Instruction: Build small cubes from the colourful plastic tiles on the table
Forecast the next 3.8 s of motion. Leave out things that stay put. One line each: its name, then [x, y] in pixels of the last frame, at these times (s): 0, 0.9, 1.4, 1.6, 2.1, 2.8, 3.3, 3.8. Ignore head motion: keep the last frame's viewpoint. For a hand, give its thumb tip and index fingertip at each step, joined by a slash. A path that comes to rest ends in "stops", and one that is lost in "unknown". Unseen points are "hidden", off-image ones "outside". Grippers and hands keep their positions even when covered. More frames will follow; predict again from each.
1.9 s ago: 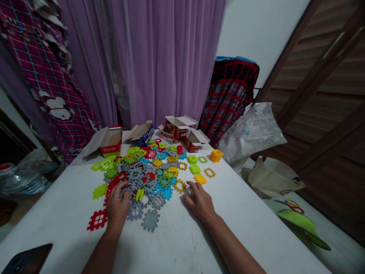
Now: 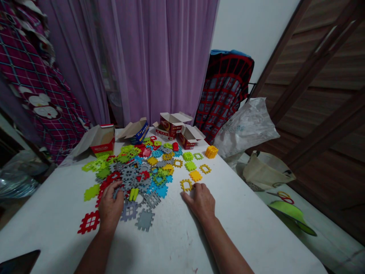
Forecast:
yellow open-frame tile: [186, 185] [186, 184] [205, 169] stops
right hand: [186, 192]/[193, 189] [187, 190]/[193, 190] [210, 173]/[213, 173] [209, 172]/[212, 172] [207, 172]/[211, 172] [203, 168]/[204, 167] [178, 170]/[178, 169] [170, 170]/[170, 171]

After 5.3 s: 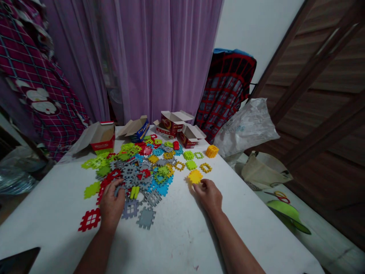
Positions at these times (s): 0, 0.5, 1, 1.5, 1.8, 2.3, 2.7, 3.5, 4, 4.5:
yellow window tile: [164, 171] [164, 171] [164, 171] [164, 171] [164, 171] [169, 170] [180, 181] [180, 187] stops
right hand: [194, 185]/[199, 183] [198, 178]/[202, 178] [197, 179]/[203, 178] [196, 178]/[197, 178] [171, 178]/[176, 171] [170, 176]/[173, 172] [184, 187]/[184, 180] [180, 194]/[187, 190] [187, 192]/[184, 183] [180, 191]/[186, 187]

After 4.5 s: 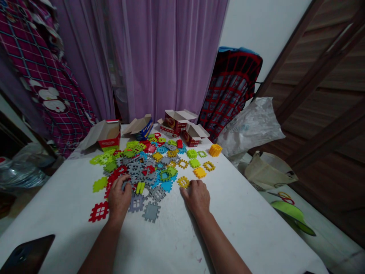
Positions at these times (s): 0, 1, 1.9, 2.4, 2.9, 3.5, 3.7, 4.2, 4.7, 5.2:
yellow window tile: [184, 183] [185, 183] [210, 166] stops
yellow open-frame tile: [183, 164] [183, 164] [183, 164] [183, 164] [183, 164] [182, 167] [183, 175] [187, 183] stops
right hand: [183, 188]/[189, 185] [188, 191]/[192, 183] [213, 169]/[216, 170] [212, 170]/[215, 169] [212, 170]/[216, 168] [183, 170]/[183, 172] [186, 179]/[185, 181] [198, 185]/[196, 187] [188, 188]/[192, 186] [191, 189]/[190, 184]

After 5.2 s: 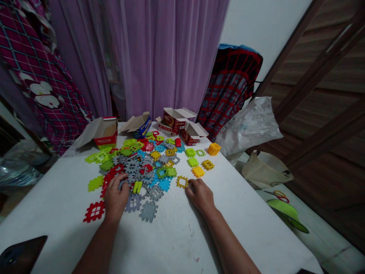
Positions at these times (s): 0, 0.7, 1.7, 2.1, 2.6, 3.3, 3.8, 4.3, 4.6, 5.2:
yellow open-frame tile: [182, 182] [187, 179] [208, 164] stops
yellow window tile: [169, 164] [169, 164] [169, 164] [169, 164] [169, 164] [169, 164] [174, 179] [174, 179] [175, 181] [177, 185]
solid grey tile: hidden hidden hidden hidden hidden [174, 160] [184, 167] stops
right hand: [188, 188]/[188, 182] [191, 184]/[194, 182] [210, 168]/[213, 167] [212, 166]/[215, 166] [176, 160]/[176, 159] [179, 159]/[178, 157] [180, 187]/[176, 184] [179, 186]/[178, 175] [179, 188]/[179, 181] [178, 194]/[185, 190]

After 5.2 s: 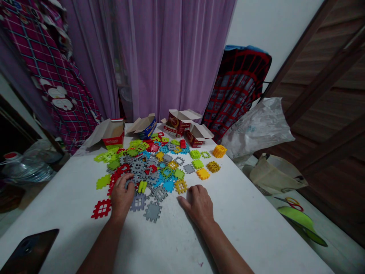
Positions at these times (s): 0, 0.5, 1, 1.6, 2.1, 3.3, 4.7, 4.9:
yellow window tile: [181, 186] [181, 186] [201, 175] [214, 165] stops
right hand: [182, 195]/[189, 192] [183, 193]/[188, 190] [203, 183]/[205, 180] [217, 168]/[220, 169] [216, 169]/[219, 169] [217, 169]/[220, 169] [176, 152]/[174, 153] [177, 166]/[176, 166]

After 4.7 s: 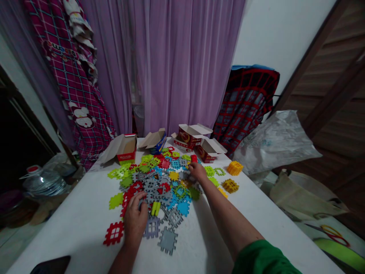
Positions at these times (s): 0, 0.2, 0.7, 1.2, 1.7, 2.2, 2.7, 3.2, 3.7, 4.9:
yellow tile with patterned cutouts: [185, 183] [185, 184] [182, 182] [182, 177] [190, 167] [195, 186] [194, 185] [206, 189] [254, 211] [245, 201]
right hand: [189, 168]/[187, 169] [191, 184]/[190, 184] [185, 185]/[186, 185] [184, 186]/[185, 186] [186, 178]/[187, 180] [203, 190]/[204, 190] [196, 190]/[201, 190] [209, 197]/[213, 194] [256, 214]/[258, 222] [245, 208]/[254, 210]

